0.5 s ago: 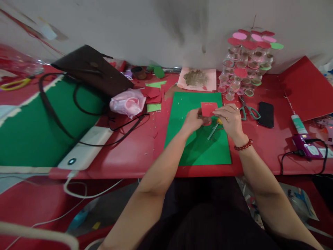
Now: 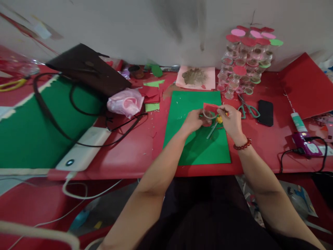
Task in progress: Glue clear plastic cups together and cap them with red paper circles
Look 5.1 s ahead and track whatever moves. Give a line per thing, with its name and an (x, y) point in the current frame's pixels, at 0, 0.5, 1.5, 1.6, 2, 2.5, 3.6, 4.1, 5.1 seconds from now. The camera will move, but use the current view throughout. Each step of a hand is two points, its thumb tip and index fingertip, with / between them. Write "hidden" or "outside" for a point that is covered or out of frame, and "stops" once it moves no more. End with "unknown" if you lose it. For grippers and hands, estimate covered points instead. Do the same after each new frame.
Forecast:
clear plastic cup assembly: (208, 117) (207, 114) (202, 107) (202, 106) (208, 106) (201, 109) (210, 117) (208, 119) (207, 114)
red paper square: (211, 108) (215, 103) (232, 91) (229, 90) (161, 139) (82, 196) stops
left hand: (210, 123)/(211, 117) (208, 120)/(209, 115) (205, 114)/(204, 109) (205, 113)/(204, 109) (209, 112)/(206, 110) (208, 114)/(207, 110) (209, 125)/(211, 118) (207, 125)/(209, 120) (208, 122)/(209, 112)
right hand: (218, 109)/(216, 112) (222, 107)/(222, 109) (227, 91)/(224, 94) (227, 89)/(224, 91) (139, 139)/(135, 144) (192, 102)/(190, 109) (216, 103)/(213, 107) (210, 111)/(203, 115) (213, 109)/(212, 111)

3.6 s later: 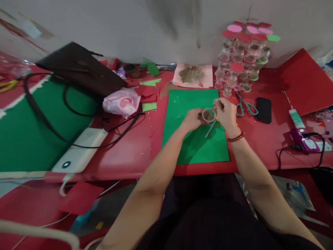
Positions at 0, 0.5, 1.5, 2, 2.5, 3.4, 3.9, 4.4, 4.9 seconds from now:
clear plastic cup assembly: (208, 116) (206, 117) (205, 113) (207, 114) (207, 112) (203, 108) (200, 104) (198, 104) (204, 107)
left hand: (207, 123)/(209, 117) (206, 123)/(207, 118) (206, 120)/(207, 111) (212, 122)/(210, 110) (212, 121)/(211, 111) (208, 115)/(208, 106) (205, 110)/(203, 100) (208, 109)/(198, 100) unknown
right hand: (214, 101)/(211, 106) (207, 110)/(201, 113) (211, 107)/(210, 109) (212, 106)/(214, 112) (213, 106)/(214, 112) (213, 102)/(214, 110) (207, 107)/(211, 116) (212, 100)/(212, 103) (212, 104)/(209, 107)

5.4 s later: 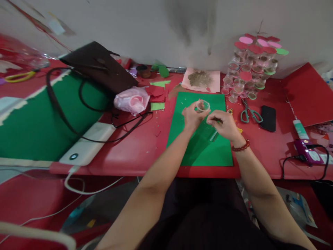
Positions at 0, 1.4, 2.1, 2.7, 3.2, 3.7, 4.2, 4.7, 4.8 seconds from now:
clear plastic cup assembly: (202, 107) (202, 109) (207, 111) (203, 108) (206, 110) (198, 102) (200, 103) (212, 114) (212, 116)
left hand: (209, 110)/(205, 104) (209, 112)/(205, 106) (213, 114)/(209, 109) (213, 110)/(205, 104) (214, 118)/(209, 108) (204, 108)/(199, 96) (205, 108)/(200, 96) (214, 121)/(214, 108) (214, 122)/(215, 109)
right hand: (208, 118)/(209, 122) (206, 119)/(206, 124) (214, 112)/(212, 115) (220, 105)/(220, 106) (228, 99)/(224, 110) (240, 101)/(234, 100) (218, 107)/(217, 110) (212, 113)/(217, 108) (214, 112)/(217, 112)

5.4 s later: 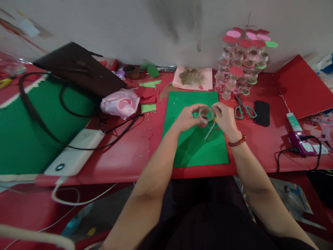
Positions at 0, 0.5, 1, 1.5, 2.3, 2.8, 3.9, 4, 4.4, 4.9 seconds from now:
left hand: (206, 121)/(208, 108) (203, 116)/(203, 100) (202, 113)/(200, 108) (200, 111)/(199, 114) (194, 103)/(193, 108) (201, 108)/(194, 115) (198, 111)/(200, 109) (198, 110)/(198, 112) (197, 112)/(197, 114) (198, 113)/(197, 117)
right hand: (213, 108)/(211, 112) (212, 105)/(210, 104) (201, 113)/(198, 114) (203, 114)/(200, 117) (202, 114)/(200, 117) (202, 115)/(200, 118) (202, 114)/(201, 116) (202, 115)/(200, 116) (200, 114)/(198, 117) (202, 117)/(198, 121)

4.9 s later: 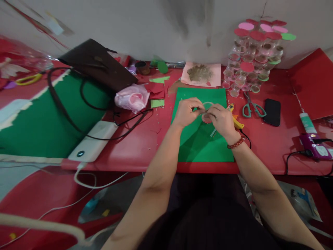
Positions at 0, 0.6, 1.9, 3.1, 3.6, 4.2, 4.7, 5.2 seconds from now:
left hand: (205, 109)/(204, 113) (200, 100)/(200, 104) (201, 108)/(206, 112) (192, 98)/(192, 103) (200, 100)/(201, 104) (209, 114)/(208, 103) (214, 122)/(214, 109) (213, 121)/(214, 111)
right hand: (208, 113)/(205, 118) (208, 111)/(206, 116) (210, 114)/(207, 118) (205, 115)/(207, 121) (208, 112)/(206, 115) (219, 108)/(215, 102) (214, 108)/(215, 111) (219, 104)/(216, 110)

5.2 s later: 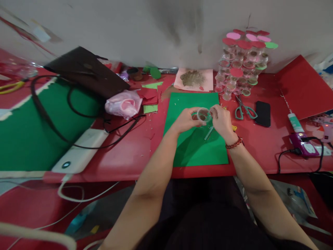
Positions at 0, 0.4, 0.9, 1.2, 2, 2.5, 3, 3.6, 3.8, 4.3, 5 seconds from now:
clear plastic cup assembly: (203, 116) (201, 114) (200, 113) (198, 111) stops
left hand: (206, 125)/(207, 115) (205, 123)/(203, 111) (202, 120)/(204, 110) (201, 116)/(200, 105) (201, 119)/(203, 108) (202, 119)/(202, 108) (201, 118)/(202, 108) (199, 118)/(200, 105) (200, 119)/(201, 105) (200, 117)/(199, 103) (203, 120)/(201, 106)
right hand: (212, 108)/(209, 114) (208, 111)/(209, 116) (214, 107)/(212, 112) (210, 109)/(205, 106) (205, 113)/(200, 118) (206, 109)/(203, 114) (212, 108)/(211, 109) (204, 114)/(199, 117) (204, 116)/(199, 120) (208, 108)/(204, 110) (203, 116)/(197, 119)

